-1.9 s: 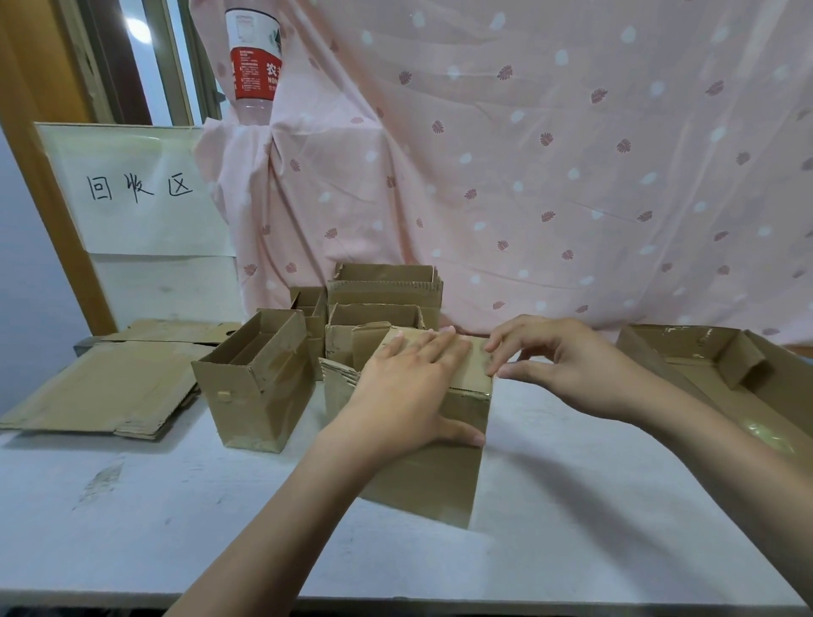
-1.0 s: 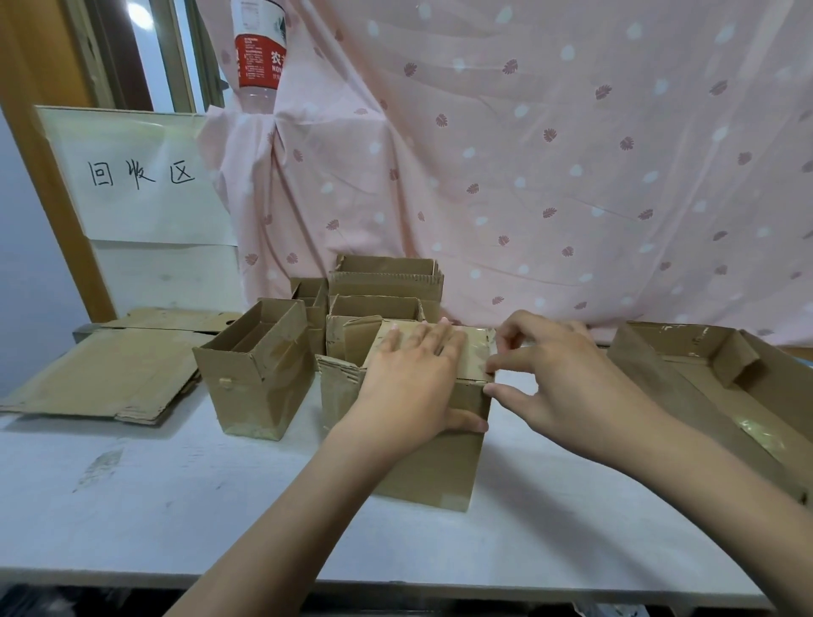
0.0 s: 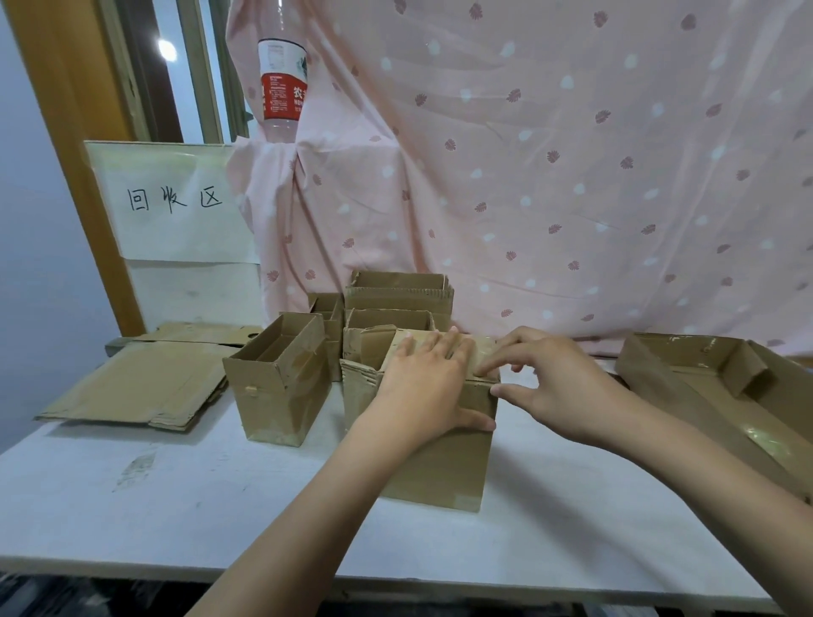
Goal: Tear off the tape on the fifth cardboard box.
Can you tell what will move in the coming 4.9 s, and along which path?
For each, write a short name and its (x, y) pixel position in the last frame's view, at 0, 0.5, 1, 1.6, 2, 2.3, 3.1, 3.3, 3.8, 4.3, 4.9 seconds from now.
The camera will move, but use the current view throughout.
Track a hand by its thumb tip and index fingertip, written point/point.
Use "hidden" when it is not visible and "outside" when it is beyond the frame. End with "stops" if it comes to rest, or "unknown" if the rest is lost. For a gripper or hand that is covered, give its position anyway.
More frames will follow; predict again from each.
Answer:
taped brown cardboard box: (426, 419) (425, 419) (426, 421) (441, 425) (441, 426) (441, 425) (438, 424) (439, 423) (500, 424) (585, 419) (587, 416)
strip of clear tape: hidden (505, 383) (514, 365) (536, 348) (501, 343) (518, 347) (533, 353) (555, 350) (631, 359) (769, 399) (759, 443)
left hand: (496, 418)/(470, 329) (497, 419)/(473, 332) (502, 413)/(479, 334) (487, 426)/(492, 350) (488, 429)/(492, 348) (488, 429)/(492, 348) (454, 444)/(489, 339) (463, 445)/(492, 337) (554, 439)/(558, 338) (643, 433)/(637, 340) (648, 433)/(641, 340)
right hand: (486, 390)/(474, 380) (509, 404)/(517, 401) (512, 378)/(537, 378) (569, 340)/(583, 329) (516, 299)/(507, 342) (499, 353)/(500, 359) (535, 346)/(527, 365) (556, 352)/(545, 337) (640, 352)/(627, 371) (772, 402)/(780, 380) (756, 440)/(763, 454)

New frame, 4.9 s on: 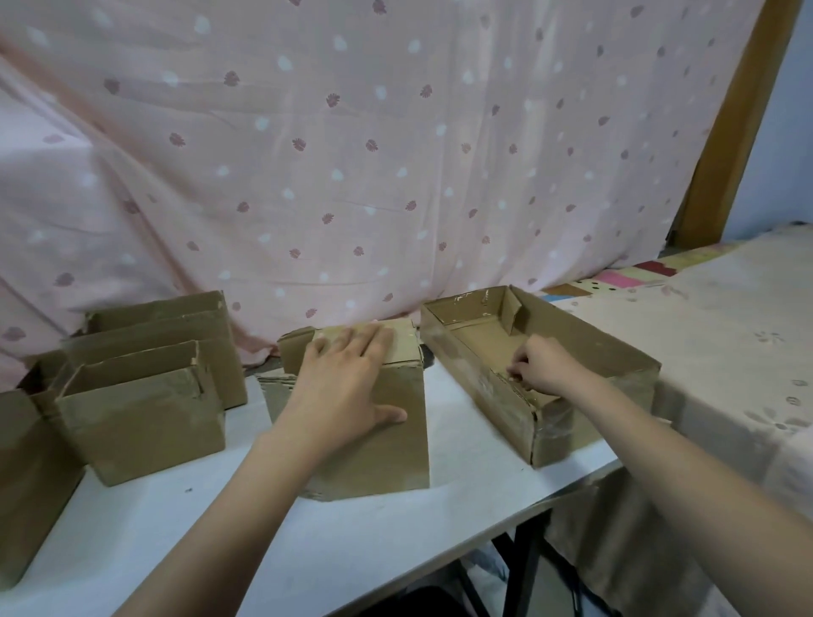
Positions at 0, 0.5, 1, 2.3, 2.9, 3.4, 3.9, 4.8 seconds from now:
taped brown cardboard box: (356, 410) (344, 410) (312, 418) (209, 499) (207, 506) stops
left hand: (410, 406)/(391, 319) (401, 410)/(379, 318) (334, 400)/(332, 314) (259, 503)/(256, 361) (259, 513)/(247, 362) (255, 518)/(261, 371) (262, 512)/(265, 367) (272, 503)/(261, 365)
right hand: (512, 371)/(516, 382) (409, 396)/(413, 318) (349, 398)/(370, 345) (286, 379)/(287, 385) (283, 393)/(268, 379) (290, 388)/(289, 403) (278, 403)/(268, 414) (249, 419)/(242, 422)

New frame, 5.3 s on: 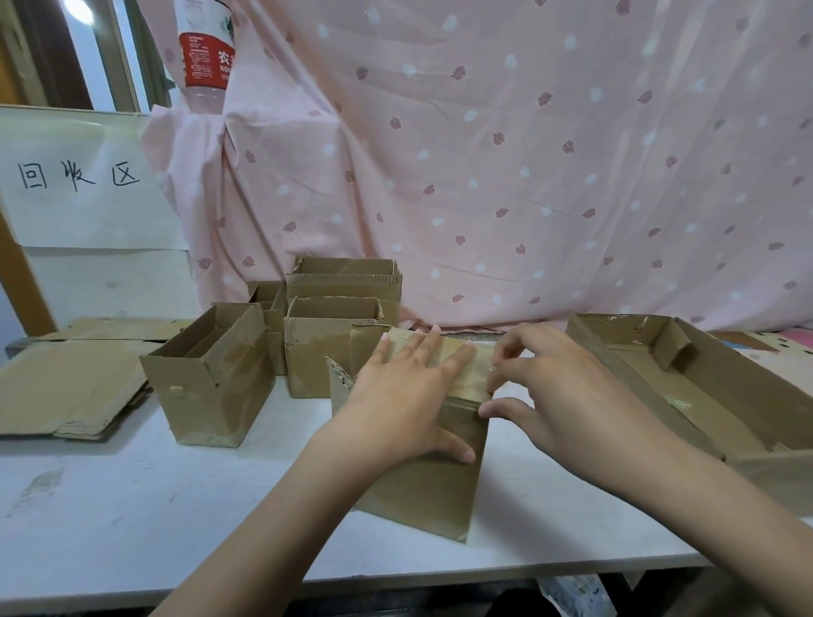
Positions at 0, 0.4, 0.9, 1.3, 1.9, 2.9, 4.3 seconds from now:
crumpled strip of clear tape: hidden hidden hidden (499, 417) (492, 376) (496, 358) (514, 344)
left hand: (475, 448)/(473, 331) (474, 449)/(469, 334) (471, 445)/(467, 329) (478, 443)/(468, 328) (469, 430)/(472, 333) (470, 436)/(475, 333) (474, 435)/(479, 332)
right hand: (474, 405)/(486, 396) (473, 403)/(482, 400) (468, 398)/(458, 408) (493, 410)/(514, 422) (529, 378)/(561, 368) (490, 352)/(500, 358) (503, 341)/(516, 347)

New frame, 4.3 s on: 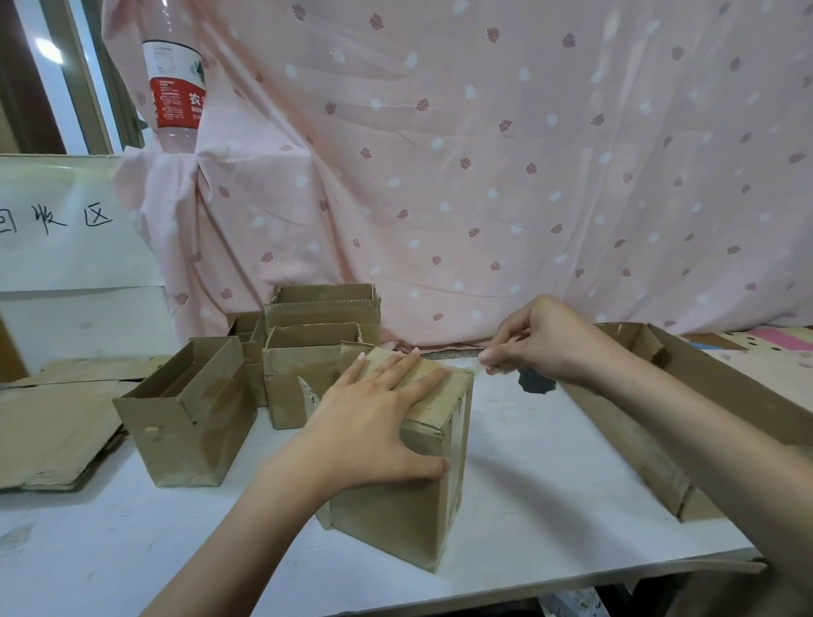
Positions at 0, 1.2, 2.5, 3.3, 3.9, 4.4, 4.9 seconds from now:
taped brown cardboard box: (395, 455) (394, 457) (394, 455) (491, 425) (513, 417) stops
crumpled strip of clear tape: (486, 363) (461, 370) (512, 354) (620, 369) (669, 408) (661, 417) (658, 414)
left hand: (452, 457)/(451, 353) (451, 458)/(438, 346) (450, 468)/(439, 347) (568, 430)/(534, 337) (588, 421)/(551, 332) stops
right hand: (476, 360)/(489, 366) (474, 355)/(473, 366) (497, 365)/(491, 355) (607, 387)/(600, 360) (661, 404)/(674, 410) (664, 412)/(665, 422) (660, 422)/(666, 406)

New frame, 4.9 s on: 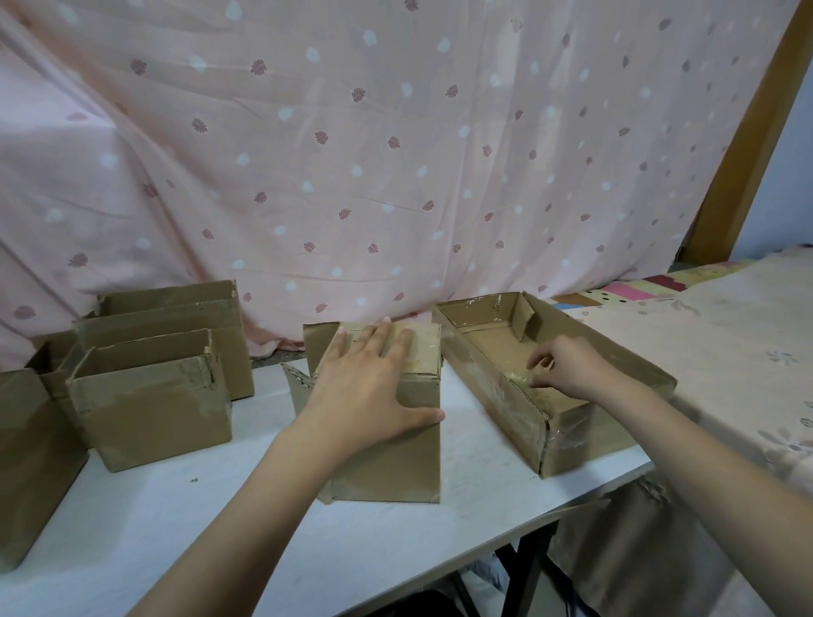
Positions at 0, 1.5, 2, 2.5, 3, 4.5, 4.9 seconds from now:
taped brown cardboard box: (373, 412) (304, 447) (290, 432) (293, 432) (281, 426) (265, 438) (266, 445)
strip of clear tape: hidden hidden (331, 397) (334, 391) (344, 364) (357, 337) (339, 343)
left hand: (446, 405)/(409, 315) (360, 461)/(337, 323) (330, 500)/(308, 357) (329, 503)/(309, 361) (322, 482)/(285, 354) (228, 486)/(182, 405) (255, 465)/(238, 396)
right hand: (526, 386)/(530, 370) (359, 374)/(357, 367) (341, 389)/(317, 369) (334, 390)/(327, 390) (359, 358)/(354, 372) (382, 317)/(371, 313) (349, 323)/(340, 326)

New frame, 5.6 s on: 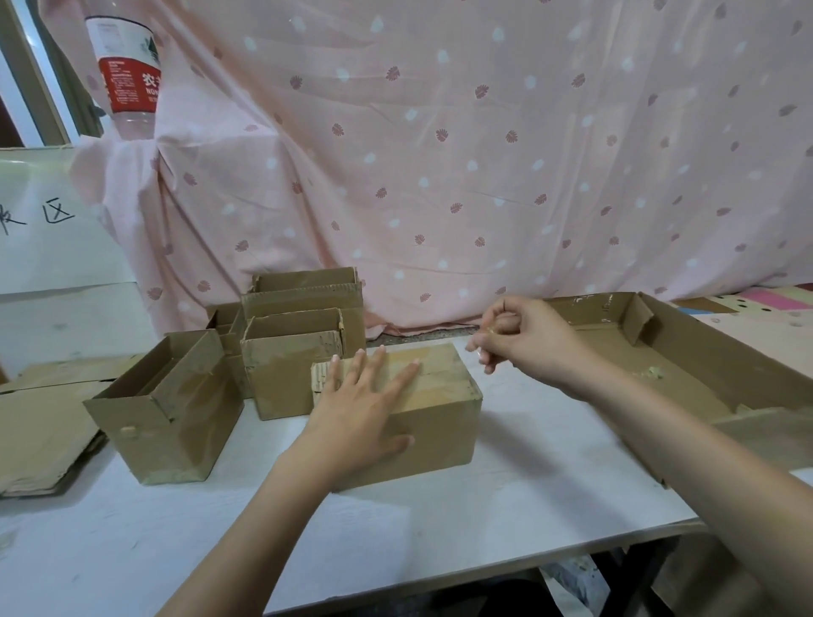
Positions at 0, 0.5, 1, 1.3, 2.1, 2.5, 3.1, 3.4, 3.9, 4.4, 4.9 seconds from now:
taped brown cardboard box: (398, 415) (397, 425) (393, 425) (394, 426) (394, 425) (396, 426) (399, 430) stops
strip of clear tape: (480, 341) hidden hidden hidden hidden (466, 358) (450, 327) (463, 323) (508, 266) (462, 366) (469, 369)
left hand: (415, 430)/(417, 353) (408, 439)/(418, 361) (408, 437)/(415, 359) (408, 436)/(416, 359) (409, 437)/(415, 359) (409, 438)/(417, 362) (411, 444)/(425, 368) (412, 446)/(427, 368) (409, 452)/(428, 374) stops
right hand: (485, 341)/(487, 334) (472, 340)/(466, 361) (461, 397)/(477, 405) (454, 388)/(454, 372) (457, 392)/(463, 399) (462, 349)/(472, 363) (465, 312)/(451, 296) (470, 300)/(460, 313) (508, 271)/(501, 269) (466, 347)/(458, 351) (469, 367)/(467, 374)

